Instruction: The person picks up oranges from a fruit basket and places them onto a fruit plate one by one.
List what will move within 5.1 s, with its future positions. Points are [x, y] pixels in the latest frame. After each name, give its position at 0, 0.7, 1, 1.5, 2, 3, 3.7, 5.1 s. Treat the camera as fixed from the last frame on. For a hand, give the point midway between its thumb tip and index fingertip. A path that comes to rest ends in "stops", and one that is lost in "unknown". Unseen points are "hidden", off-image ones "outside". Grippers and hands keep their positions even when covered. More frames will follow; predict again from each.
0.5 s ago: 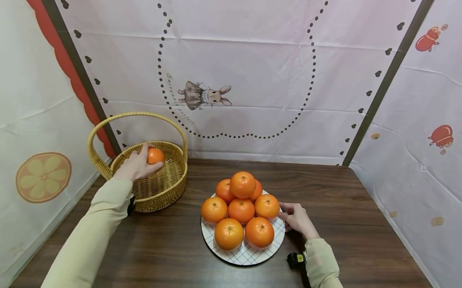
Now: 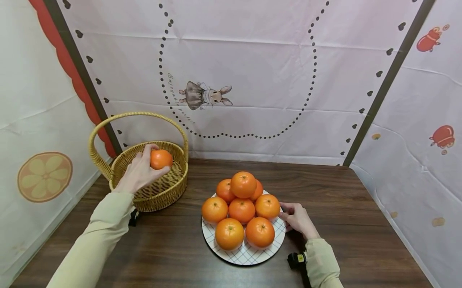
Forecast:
orange: [161, 160] [184, 176] [196, 181] [214, 190] [233, 202] [244, 210] stops
left hand: [156, 157] [178, 173] [190, 178] [209, 188] [228, 200] [239, 208] stops

